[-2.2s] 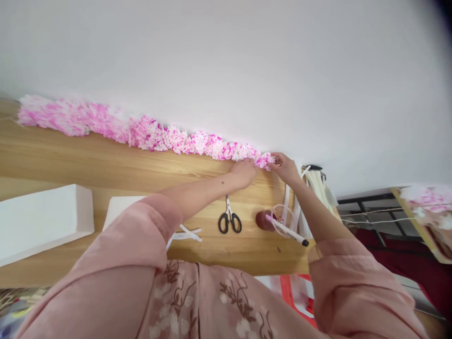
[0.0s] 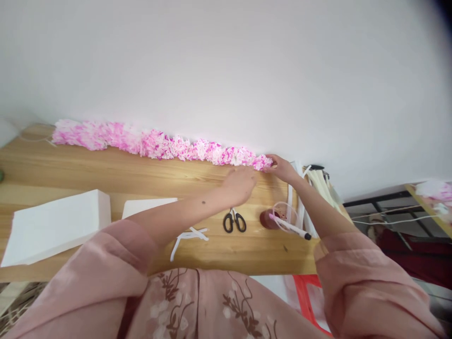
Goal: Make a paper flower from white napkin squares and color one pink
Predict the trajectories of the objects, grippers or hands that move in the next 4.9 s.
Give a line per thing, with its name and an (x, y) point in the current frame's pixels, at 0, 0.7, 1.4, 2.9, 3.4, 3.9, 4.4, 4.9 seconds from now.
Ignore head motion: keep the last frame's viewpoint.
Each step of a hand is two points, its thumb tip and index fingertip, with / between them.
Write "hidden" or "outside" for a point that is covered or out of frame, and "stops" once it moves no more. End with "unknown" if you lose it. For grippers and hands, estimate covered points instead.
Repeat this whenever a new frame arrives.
bunch of short white pipe cleaners: (189, 236) (189, 236) (189, 236) (189, 236) (189, 236) (189, 236) (186, 233) (198, 231)
left hand: (250, 186)/(250, 186) (240, 250)/(243, 238) (237, 182)/(238, 180) (241, 183)/(243, 185) (250, 250)/(245, 247) (166, 303)/(178, 294) (165, 256)/(181, 253) (152, 237)/(164, 237)
right hand: (264, 169)/(264, 157) (266, 170)/(268, 156) (264, 169)/(267, 157) (266, 168)/(268, 156) (281, 163)/(283, 150) (223, 219)/(218, 212) (182, 244)/(191, 222) (203, 234)/(203, 236)

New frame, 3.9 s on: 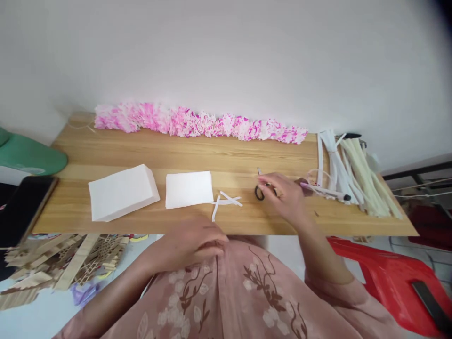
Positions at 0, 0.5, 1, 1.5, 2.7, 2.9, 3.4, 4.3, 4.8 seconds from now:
bunch of short white pipe cleaners: (225, 202) (224, 201) (236, 199) (245, 195) (233, 210) (236, 212) stops
white paper napkin: (189, 189) (189, 189) (189, 189) (189, 189) (189, 189) (189, 189) (191, 186) (192, 186) (197, 178)
left hand: (223, 248)/(230, 244) (211, 218)/(223, 216) (196, 203)/(205, 204) (196, 203)/(205, 204) (223, 204)/(232, 197) (205, 198)/(212, 196) (195, 204)/(195, 203) (189, 196)/(191, 200) (185, 183)/(188, 182)
right hand: (261, 185)/(254, 181) (220, 210)/(226, 193) (239, 202)/(238, 204) (239, 198)/(233, 200) (231, 217)/(229, 199) (239, 208)/(233, 195) (212, 203)/(211, 199) (209, 193)/(207, 193) (218, 174)/(216, 175)

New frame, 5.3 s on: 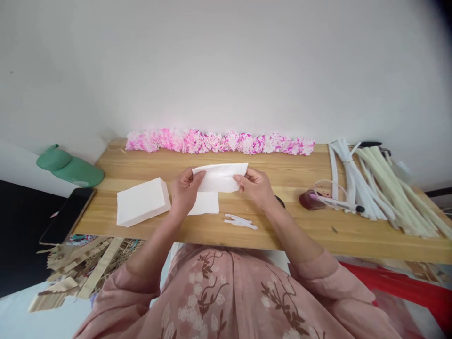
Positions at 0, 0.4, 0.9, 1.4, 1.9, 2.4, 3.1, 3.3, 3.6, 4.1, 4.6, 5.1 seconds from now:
white paper napkin: (220, 177) (226, 176) (230, 164) (224, 167) (236, 179) (223, 185) (231, 185) (234, 184) (232, 183) (225, 174) (233, 178) (238, 199)
left hand: (204, 172)/(205, 172) (210, 168)/(209, 168) (218, 171)/(222, 168) (219, 170)/(223, 168) (226, 181)/(227, 183) (226, 177)/(222, 179) (228, 178)/(229, 182) (222, 176)/(223, 179) (224, 176)/(224, 180) (227, 178)/(232, 178) (224, 175)/(215, 159) (235, 187)/(234, 191)
right hand: (234, 176)/(236, 181) (241, 172)/(242, 177) (246, 167)/(242, 167) (251, 164)/(249, 156) (243, 171)/(246, 151) (236, 177)/(228, 173) (234, 178)/(228, 176) (240, 173)/(236, 173) (241, 173)/(234, 173) (229, 181)/(226, 177) (247, 171)/(245, 164) (243, 181)/(240, 177)

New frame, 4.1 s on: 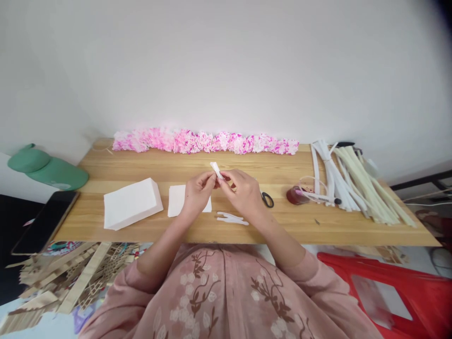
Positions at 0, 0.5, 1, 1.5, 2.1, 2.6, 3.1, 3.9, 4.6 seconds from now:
black-handled scissors: (266, 198) (266, 198) (266, 198) (262, 196) (259, 195) (254, 194) (256, 201) (251, 202) (251, 201)
white paper napkin: (217, 172) (225, 176) (230, 197) (224, 184) (211, 165) stops
left hand: (219, 176)/(223, 176) (216, 174)/(207, 158) (226, 185)/(225, 189) (198, 176)/(212, 171) (212, 166)/(207, 156) (215, 168)/(210, 159) (210, 165)/(205, 156) (212, 167)/(209, 158) (215, 167)/(211, 157)
right hand: (221, 179)/(218, 175) (237, 169)/(236, 162) (234, 179)/(231, 175) (247, 171)/(247, 172) (260, 190)/(260, 187) (259, 201)/(256, 193) (257, 209)/(251, 194) (244, 208)/(243, 195) (244, 207)/(242, 195)

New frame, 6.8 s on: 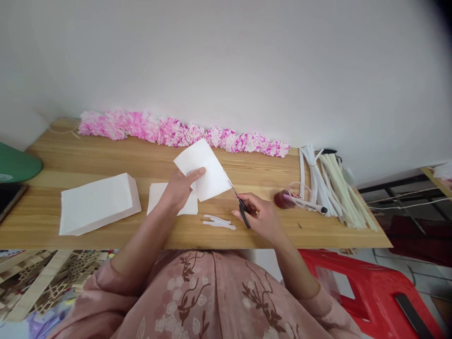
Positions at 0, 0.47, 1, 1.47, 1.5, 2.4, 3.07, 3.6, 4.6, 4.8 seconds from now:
left hand: (206, 168)/(203, 157) (209, 169)/(203, 156) (210, 170)/(204, 156) (209, 170)/(205, 158) (209, 171)/(205, 158) (210, 172)/(206, 160) (211, 172)/(207, 161) (213, 173)/(209, 162) stops

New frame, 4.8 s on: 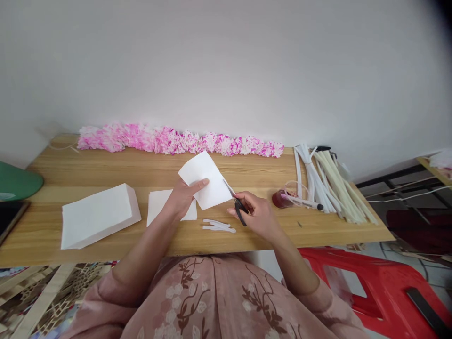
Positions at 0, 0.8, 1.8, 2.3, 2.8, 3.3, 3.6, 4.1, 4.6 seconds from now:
left hand: (210, 179)/(206, 168) (210, 180)/(207, 169) (211, 180)/(208, 169) (213, 183)/(210, 171) (213, 182)/(210, 170) (213, 182)/(209, 171) (214, 183)/(211, 173) stops

